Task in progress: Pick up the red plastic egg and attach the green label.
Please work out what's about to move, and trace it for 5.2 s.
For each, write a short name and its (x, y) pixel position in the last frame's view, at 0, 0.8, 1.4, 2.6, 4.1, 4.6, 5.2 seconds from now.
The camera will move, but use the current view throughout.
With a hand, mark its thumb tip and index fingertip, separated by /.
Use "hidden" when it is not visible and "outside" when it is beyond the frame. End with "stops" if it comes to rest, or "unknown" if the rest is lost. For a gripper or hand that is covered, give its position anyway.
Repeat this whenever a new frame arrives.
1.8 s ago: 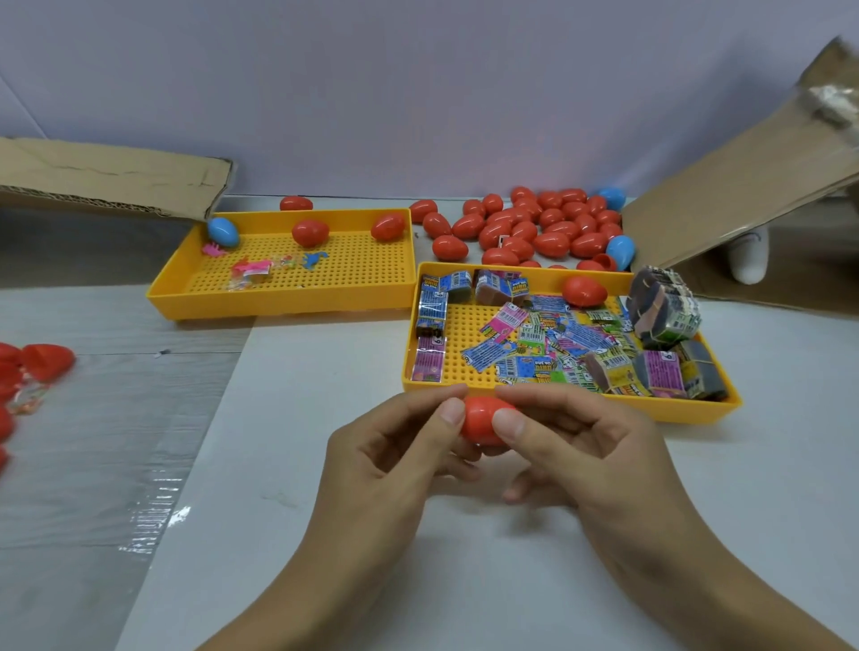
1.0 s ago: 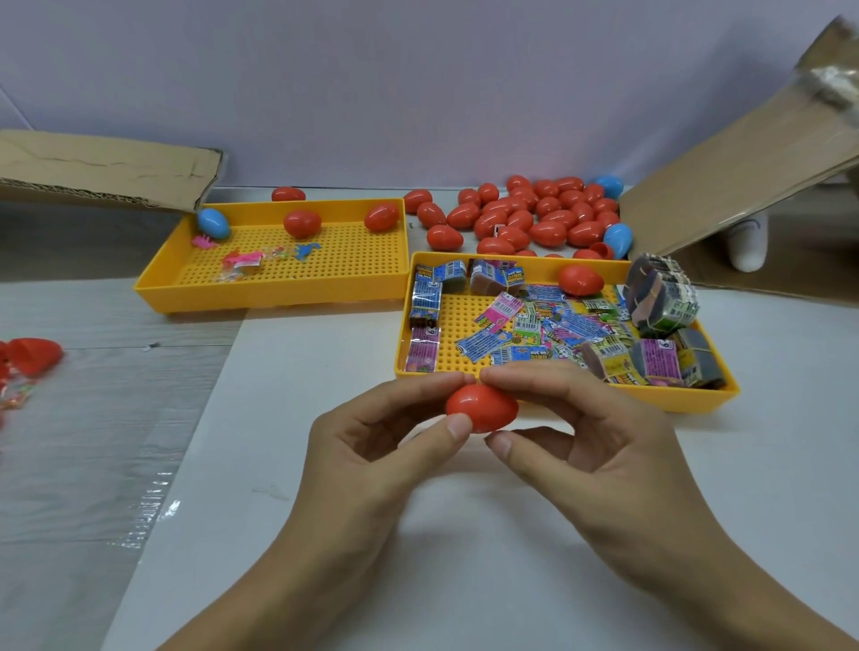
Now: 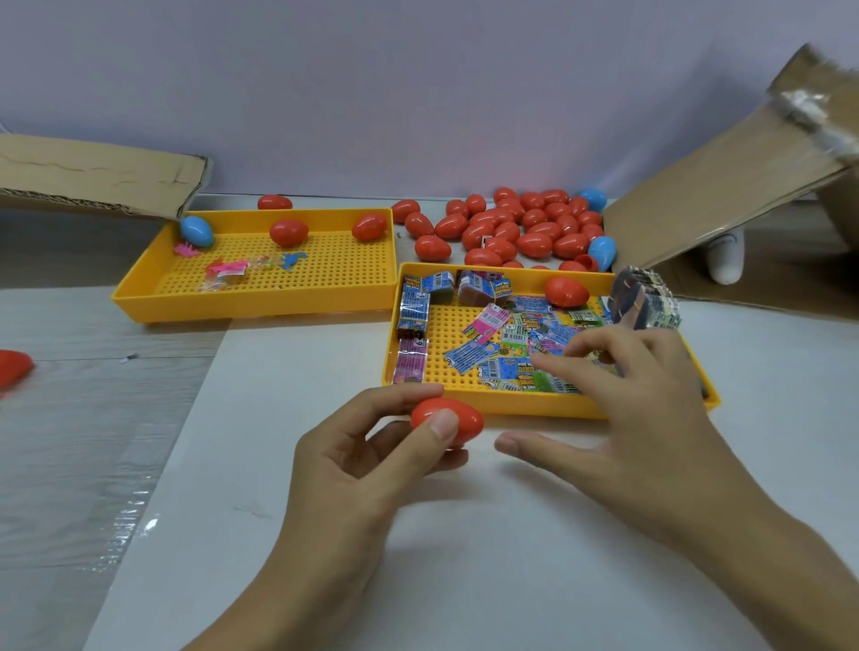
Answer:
red plastic egg: (448, 421) (438, 445) (411, 440) (407, 440) (445, 436) (448, 438) (435, 436)
green label sleeve: (550, 381) (499, 445) (475, 442) (471, 446) (484, 425) stops
left hand: (445, 428)/(442, 393) (454, 444)/(483, 434) (453, 424)/(464, 434) (466, 449)/(452, 433) (474, 462)/(472, 397) (480, 460)/(477, 391) (461, 454)/(462, 387)
right hand: (506, 438)/(525, 366) (488, 460)/(487, 430) (487, 454)/(483, 451) (500, 463)/(495, 474) (500, 434)/(488, 457) (505, 435)/(483, 455) (514, 431)/(489, 458)

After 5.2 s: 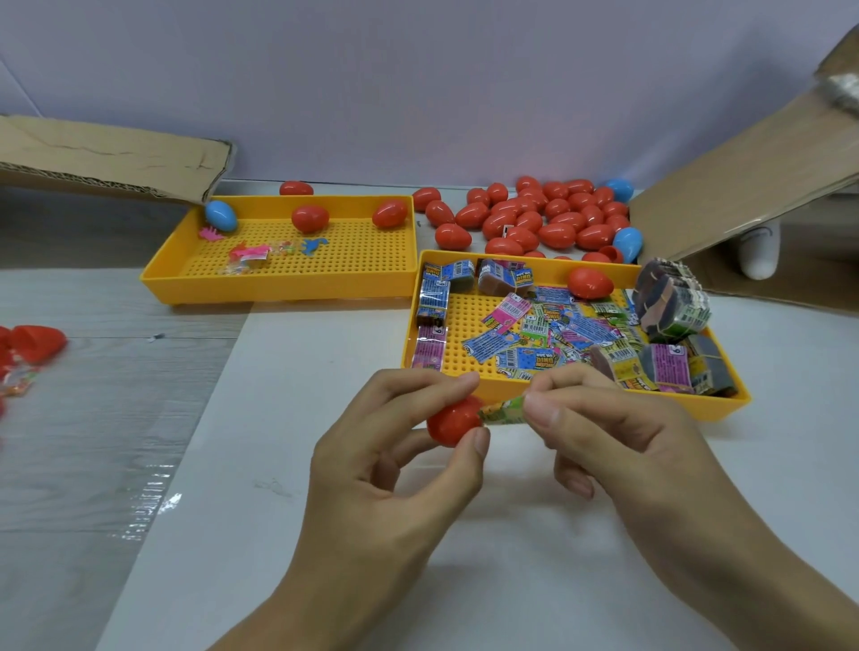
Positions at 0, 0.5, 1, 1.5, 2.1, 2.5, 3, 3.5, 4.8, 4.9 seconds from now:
red plastic egg: (455, 421) (465, 426) (468, 428) (468, 436) (469, 439) (468, 435) (463, 430) (466, 432) (473, 440) (470, 438)
green label sleeve: (506, 411) (507, 414) (509, 441) (504, 433) (505, 437) (521, 403) (505, 415) (504, 415) (520, 444) (517, 444)
left hand: (482, 440)/(484, 373) (491, 448)/(493, 370) (499, 451)/(496, 380) (498, 455)/(499, 391) (498, 448)/(501, 399) (495, 449)/(494, 393) (491, 446)/(494, 377) (495, 449)/(495, 373) (490, 460)/(480, 403) (486, 456)/(480, 401)
right hand: (538, 417)/(510, 445) (517, 438)/(500, 452) (512, 441)/(495, 452) (529, 433)/(506, 435) (524, 450)/(498, 457) (519, 429)/(514, 420) (501, 455)/(495, 444) (496, 450)/(497, 438) (511, 459)/(571, 396) (517, 451)/(541, 426)

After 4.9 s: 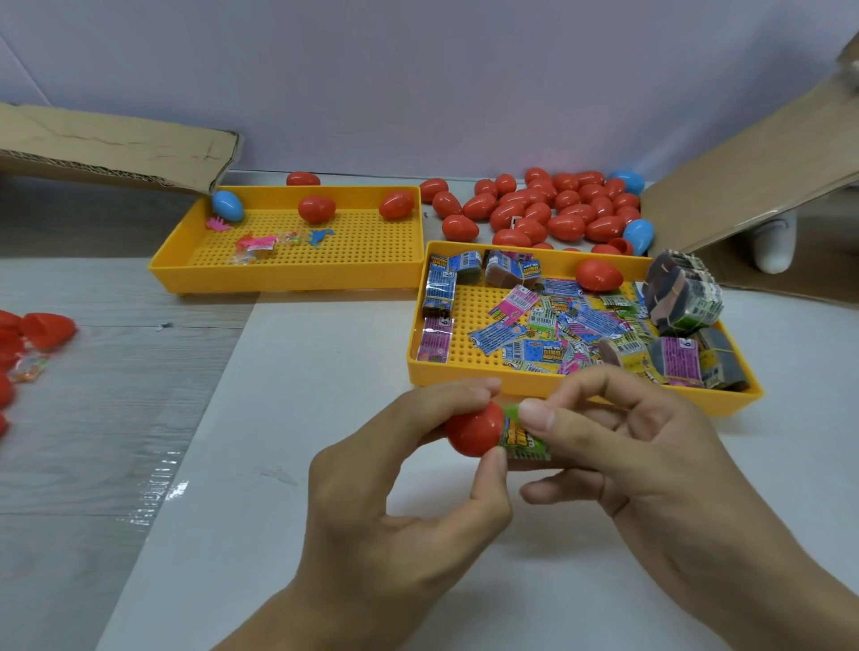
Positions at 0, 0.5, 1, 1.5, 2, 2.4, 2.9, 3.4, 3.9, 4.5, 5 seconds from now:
red plastic egg: (476, 428) (488, 429) (462, 405) (471, 415) (496, 434) (506, 433) (509, 434) (513, 434) (521, 444) (522, 436) (502, 421)
green label sleeve: (525, 435) (532, 446) (507, 419) (514, 423) (535, 448) (540, 443) (541, 452) (543, 450) (541, 453) (527, 435) (506, 418)
left hand: (493, 447)/(487, 391) (496, 453)/(498, 398) (473, 426)/(464, 357) (485, 436)/(475, 371) (500, 453)/(491, 378) (511, 459)/(498, 370) (511, 454)/(507, 371) (520, 469)/(503, 390) (517, 465)/(510, 395) (504, 446)/(509, 389) (491, 435)/(485, 390)
right hand: (524, 441)/(549, 417) (544, 379)/(500, 428) (556, 411)/(485, 408) (552, 438)/(500, 410) (525, 426)/(476, 438) (529, 414)/(482, 424) (533, 417)/(479, 425) (521, 429)/(504, 426) (533, 415)/(489, 428) (519, 401)/(486, 425) (523, 456)/(517, 389)

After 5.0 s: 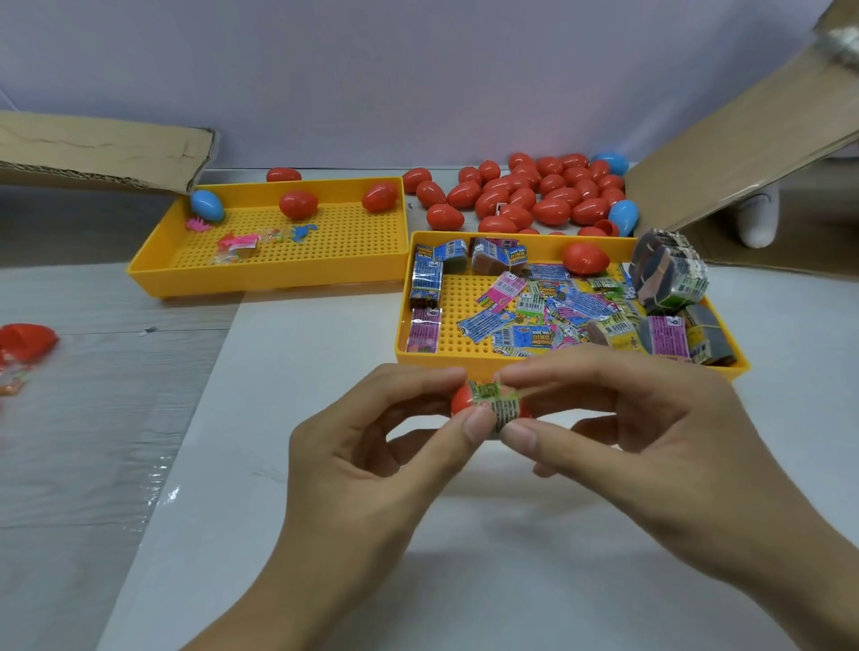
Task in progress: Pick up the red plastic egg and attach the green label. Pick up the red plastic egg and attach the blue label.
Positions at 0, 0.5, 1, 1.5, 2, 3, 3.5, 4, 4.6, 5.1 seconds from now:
red plastic egg: (490, 407) (497, 399) (800, 136) outside hidden hidden hidden hidden hidden hidden
green label sleeve: (494, 404) (493, 399) (794, 137) hidden hidden hidden hidden hidden hidden hidden
red plastic egg: (446, 217) (446, 217) (446, 217) (446, 217) (446, 217) (483, 414) (491, 410) (497, 410) (516, 407) (478, 406)
left hand: (479, 421)/(471, 378) (481, 423)/(475, 365) (438, 403)/(458, 389) (450, 404)/(468, 406) (455, 183)/(463, 164) (516, 467)/(493, 394) (453, 372)/(472, 398) (474, 431)/(473, 386) (482, 441)/(485, 358) (492, 447)/(475, 379)
right hand: (512, 441)/(504, 374) (514, 431)/(514, 383) (815, 167)/outside (607, 280)/(602, 291) (479, 383)/(474, 398) (514, 366)/(500, 431) (514, 398)/(497, 444) (499, 446)/(498, 388) (545, 373)/(504, 420) (595, 320)/(598, 339)

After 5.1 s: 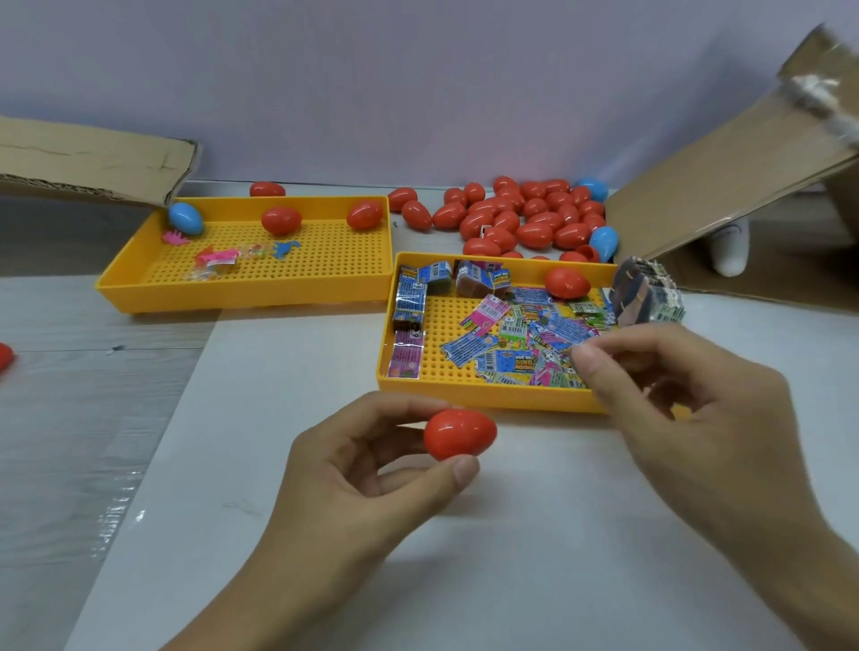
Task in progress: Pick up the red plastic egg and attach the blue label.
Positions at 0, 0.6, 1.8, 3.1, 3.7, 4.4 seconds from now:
red plastic egg: (460, 434) (455, 436) (425, 424) (456, 434) (423, 421) (429, 416)
blue label sleeve: (507, 362) (531, 379) (489, 454) (501, 494) (486, 462) (491, 454)
left hand: (475, 482)/(458, 409) (468, 479)/(457, 405) (459, 449)/(478, 442) (481, 475)/(522, 450) (459, 464)/(465, 467) (469, 466)/(482, 452)
right hand: (578, 351)/(581, 370) (532, 407)/(536, 404) (494, 490)/(488, 389) (498, 481)/(476, 518) (498, 459)/(487, 436) (488, 474)/(474, 473)

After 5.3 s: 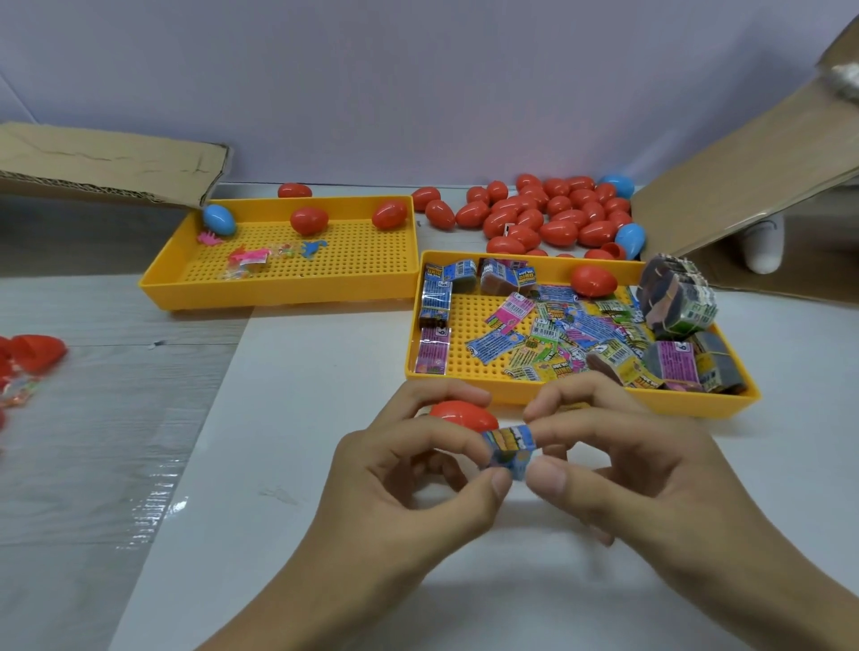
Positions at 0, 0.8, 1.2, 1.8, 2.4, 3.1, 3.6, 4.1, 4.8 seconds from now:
red plastic egg: (463, 419) (474, 440) (485, 442) (481, 442) (481, 443) (476, 438) (489, 451) (481, 461) (474, 450)
blue label sleeve: (510, 447) (528, 431) (535, 436) (525, 425) (523, 431) (521, 440) (540, 478) (526, 487) (529, 456)
left hand: (514, 481)/(507, 477) (511, 474)/(489, 398) (513, 469)/(513, 397) (502, 469)/(507, 404) (510, 469)/(509, 389) (503, 467)/(495, 378) (514, 479)/(521, 423) (505, 490)/(516, 449) (496, 469)/(503, 418)
right hand: (546, 499)/(509, 463) (540, 439)/(536, 462) (556, 437)/(585, 490) (538, 462)/(517, 462) (536, 460)/(508, 462) (518, 449)/(523, 479) (537, 457)/(544, 490) (537, 478)/(545, 519) (548, 449)/(520, 465)

